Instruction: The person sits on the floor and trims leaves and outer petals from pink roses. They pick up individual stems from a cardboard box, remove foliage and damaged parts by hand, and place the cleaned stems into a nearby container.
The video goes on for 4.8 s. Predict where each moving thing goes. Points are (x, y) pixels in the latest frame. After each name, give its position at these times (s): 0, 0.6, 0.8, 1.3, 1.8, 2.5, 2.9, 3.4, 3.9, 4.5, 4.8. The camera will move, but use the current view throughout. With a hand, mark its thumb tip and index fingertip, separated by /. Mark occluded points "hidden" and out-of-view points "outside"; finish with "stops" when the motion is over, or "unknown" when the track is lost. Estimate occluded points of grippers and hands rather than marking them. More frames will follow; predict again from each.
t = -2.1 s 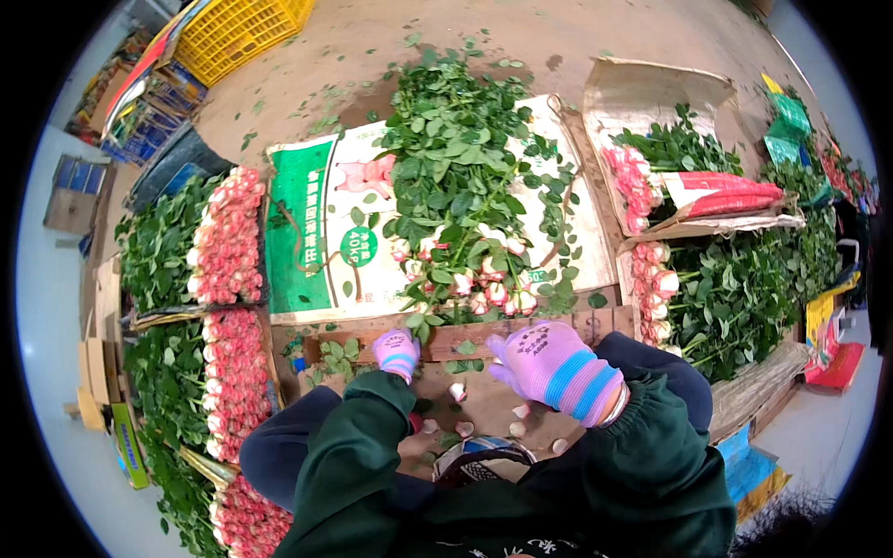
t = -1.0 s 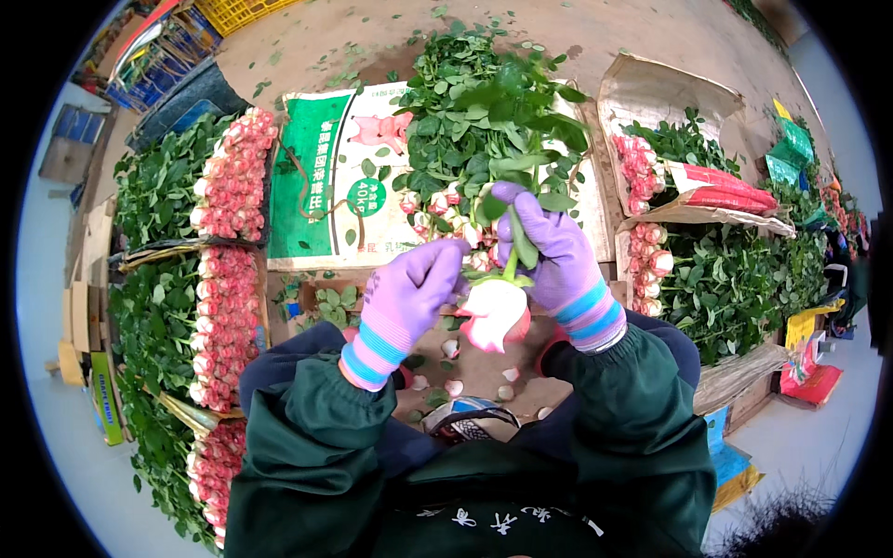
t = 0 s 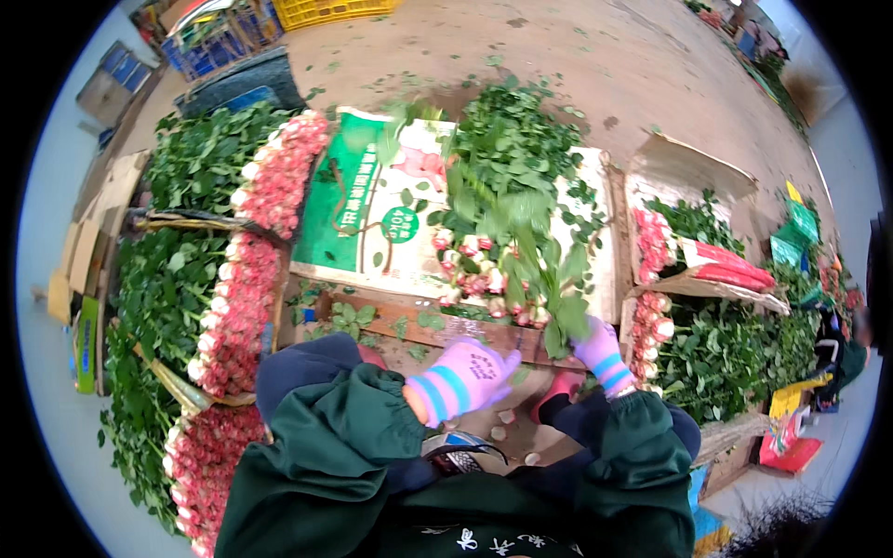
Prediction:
pink and white rose with leafy stem: (527, 237) (421, 291) (403, 329) (409, 337) (468, 188) (121, 451) hidden hidden hidden hidden hidden
left hand: (505, 388)/(512, 355) (496, 396)/(503, 369) (486, 401)/(494, 379) (477, 406)/(475, 379) (496, 371)/(484, 369) (163, 471)/(166, 482) (148, 418)/(141, 418) (466, 312)/(447, 305) (468, 307)/(454, 297) (475, 324)/(462, 314) (473, 328)/(457, 318)
right hand: (568, 330)/(566, 313) (551, 346)/(537, 329) (507, 357)/(496, 340) (467, 353)/(467, 352) (484, 322)/(479, 301) (394, 400)/(379, 356) (542, 289)/(541, 273) (558, 264)/(564, 266) (531, 232)/(541, 224) (555, 212)/(548, 202) (537, 204)/(523, 205)

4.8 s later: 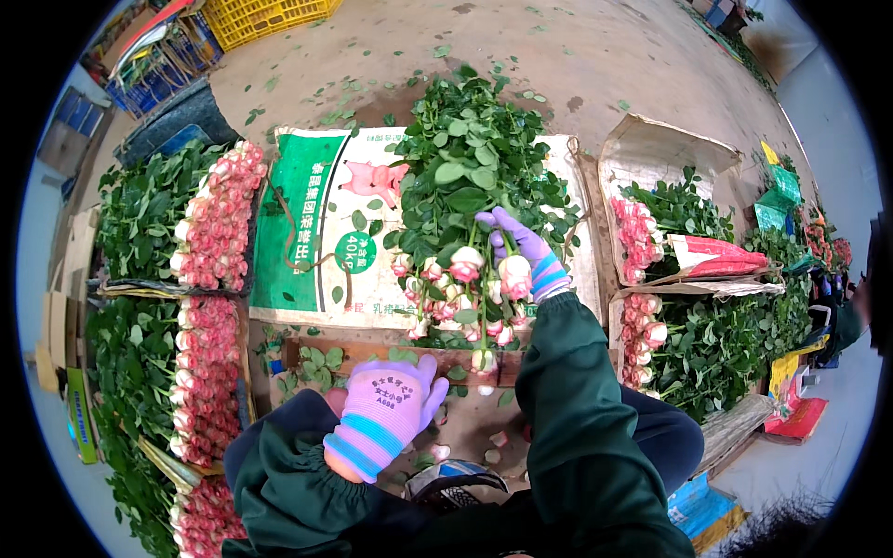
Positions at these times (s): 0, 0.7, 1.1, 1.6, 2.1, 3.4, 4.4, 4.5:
pink and white rose with leafy stem: (500, 209) (518, 223) (531, 223) (539, 233) (555, 227) (560, 250) (443, 253) (436, 260)
left hand: (440, 383)/(421, 373) (438, 394)/(422, 375) (444, 394)/(426, 383) (444, 398)/(426, 389) (458, 401)/(440, 387) (531, 437)/(565, 381) (486, 442)/(496, 415) (484, 443)/(493, 416)
right hand: (497, 216)/(481, 218) (532, 258)/(550, 247) (528, 244)/(537, 234) (557, 256)/(563, 244) (553, 261)/(542, 262) (597, 325)/(546, 277) (574, 365)/(572, 356) (574, 366)/(571, 357)

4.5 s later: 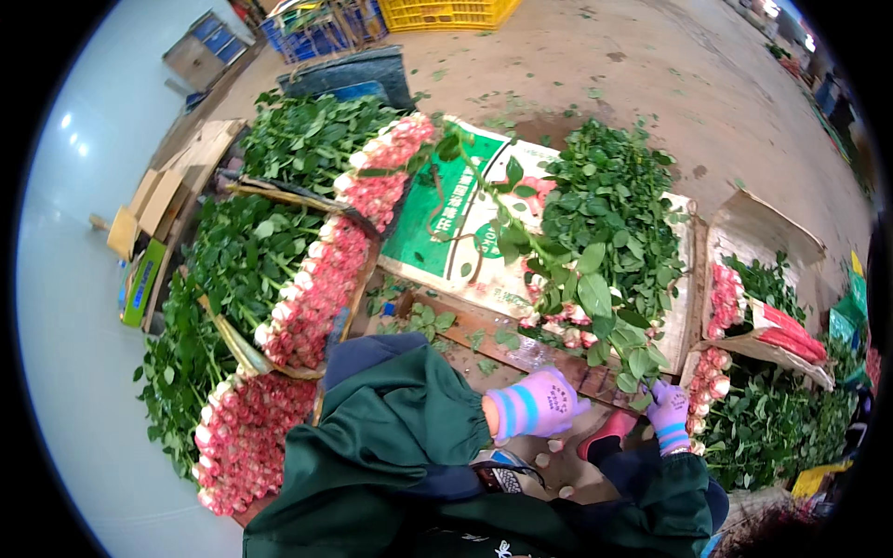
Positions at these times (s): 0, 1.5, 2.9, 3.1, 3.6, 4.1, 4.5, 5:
pink and white rose with leafy stem: (565, 268) (517, 368) (707, 539) (734, 525) stops
pink and white rose with leafy stem: hidden hidden hidden hidden (665, 294) (690, 246) (670, 299) (656, 282)
left hand: (562, 423)/(577, 404) (530, 418)/(540, 399) (518, 393)/(516, 374) (551, 382)/(553, 359) (554, 383)/(554, 362) (559, 387)/(555, 370) (582, 387)/(586, 358) (614, 380)/(625, 305)
right hand: (648, 395)/(648, 387) (576, 389)/(574, 388) (683, 539)/(688, 537) (783, 501)/(798, 487) (648, 303)/(664, 301) (681, 262)/(679, 273) (663, 317)/(640, 315) (640, 304)/(619, 302)

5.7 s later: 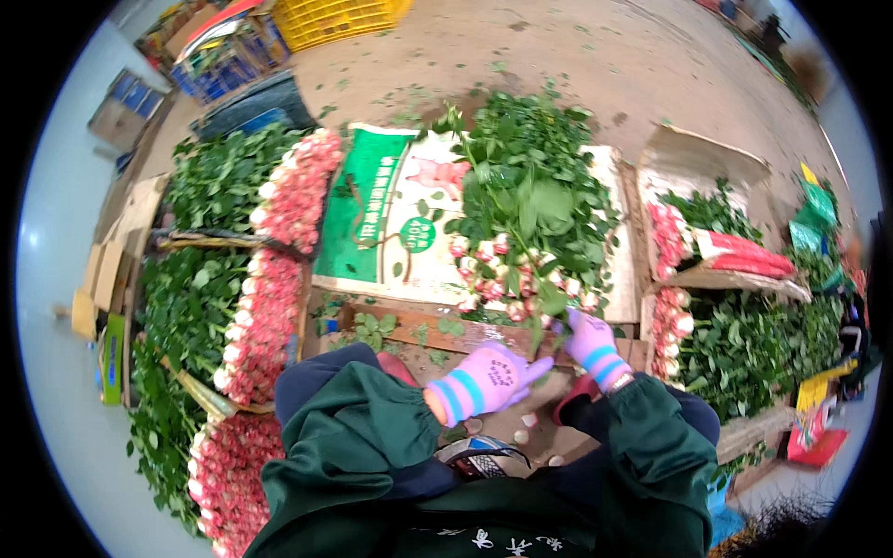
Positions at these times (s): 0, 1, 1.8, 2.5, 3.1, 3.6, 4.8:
pink and white rose with leafy stem: (537, 223) (445, 220) (164, 477) hidden hidden hidden hidden
pink and white rose with leafy stem: hidden hidden hidden hidden (581, 241) (584, 227) (553, 212)
left hand: (522, 392)/(548, 359) (477, 396)/(463, 365) (191, 486)/(194, 494) (469, 318)/(457, 300) (484, 313)/(474, 303) (502, 329)/(488, 317) (467, 262)/(488, 259)
right hand: (562, 328)/(560, 316) (487, 365)/(485, 331) (486, 333)/(478, 302) (593, 295)/(603, 296) (577, 267)/(588, 258) (583, 260)/(591, 249) (557, 278)/(555, 287)

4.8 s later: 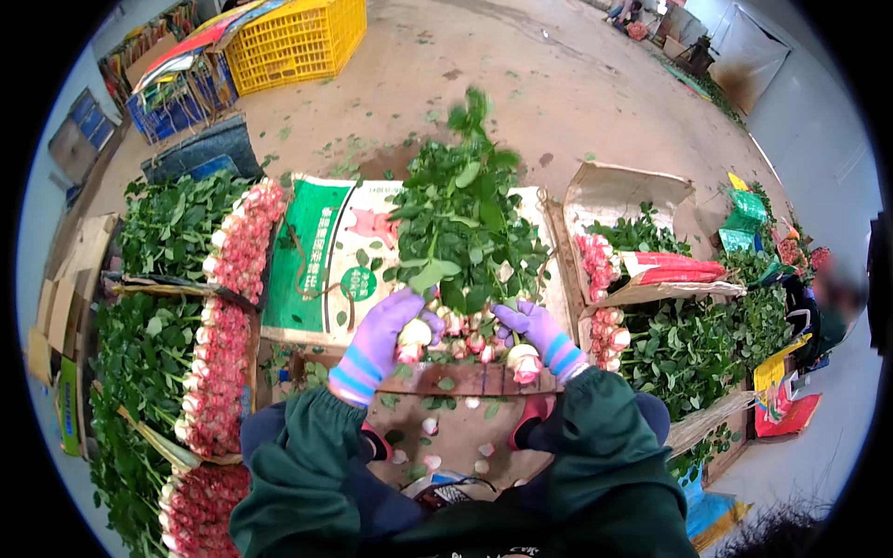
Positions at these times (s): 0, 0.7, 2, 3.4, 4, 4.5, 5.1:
pink and white rose with leafy stem: (491, 251) (545, 268) (561, 255) (535, 242) (429, 313) (383, 378) (400, 387)
pale rose with leafy stem: (440, 244) (454, 202) hidden hidden hidden hidden hidden
left hand: (418, 299)/(436, 297) (437, 258)/(449, 253) (487, 398)/(520, 349) (501, 408)/(514, 398) (491, 436)/(482, 429) (460, 434)/(457, 426) (456, 436)/(461, 422)
right hand: (500, 310)/(498, 319) (519, 301)/(503, 307) (557, 295)/(517, 255) (514, 302)/(503, 288) (537, 382)/(540, 377) (487, 391)/(488, 390) (466, 396)/(465, 397)

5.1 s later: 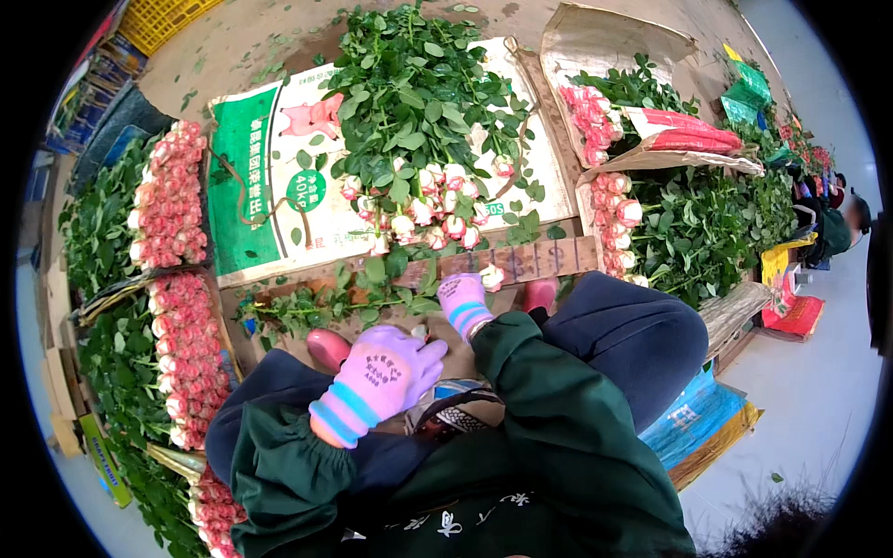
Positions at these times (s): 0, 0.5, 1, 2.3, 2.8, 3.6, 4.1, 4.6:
pink and white rose with leafy stem: (374, 300) (315, 159) (59, 372) hidden hidden hidden hidden hidden
pink and white rose with thick leafy stem: hidden hidden hidden (403, 155) (392, 163) (427, 120) (389, 166) (358, 259)
left hand: (433, 371)/(436, 350) (417, 355)/(397, 332) (109, 331)/(120, 328) (344, 304)/(330, 289) (392, 311)/(377, 289) (477, 318)/(430, 213) (463, 353)/(472, 308) (457, 361)/(458, 334)
right hand: (450, 294)/(449, 294) (396, 340)/(404, 317) (331, 339)/(299, 289) (413, 198)/(419, 174) (399, 212)/(391, 198) (457, 166)/(404, 151) (507, 264)/(504, 242) (534, 270)/(513, 245)

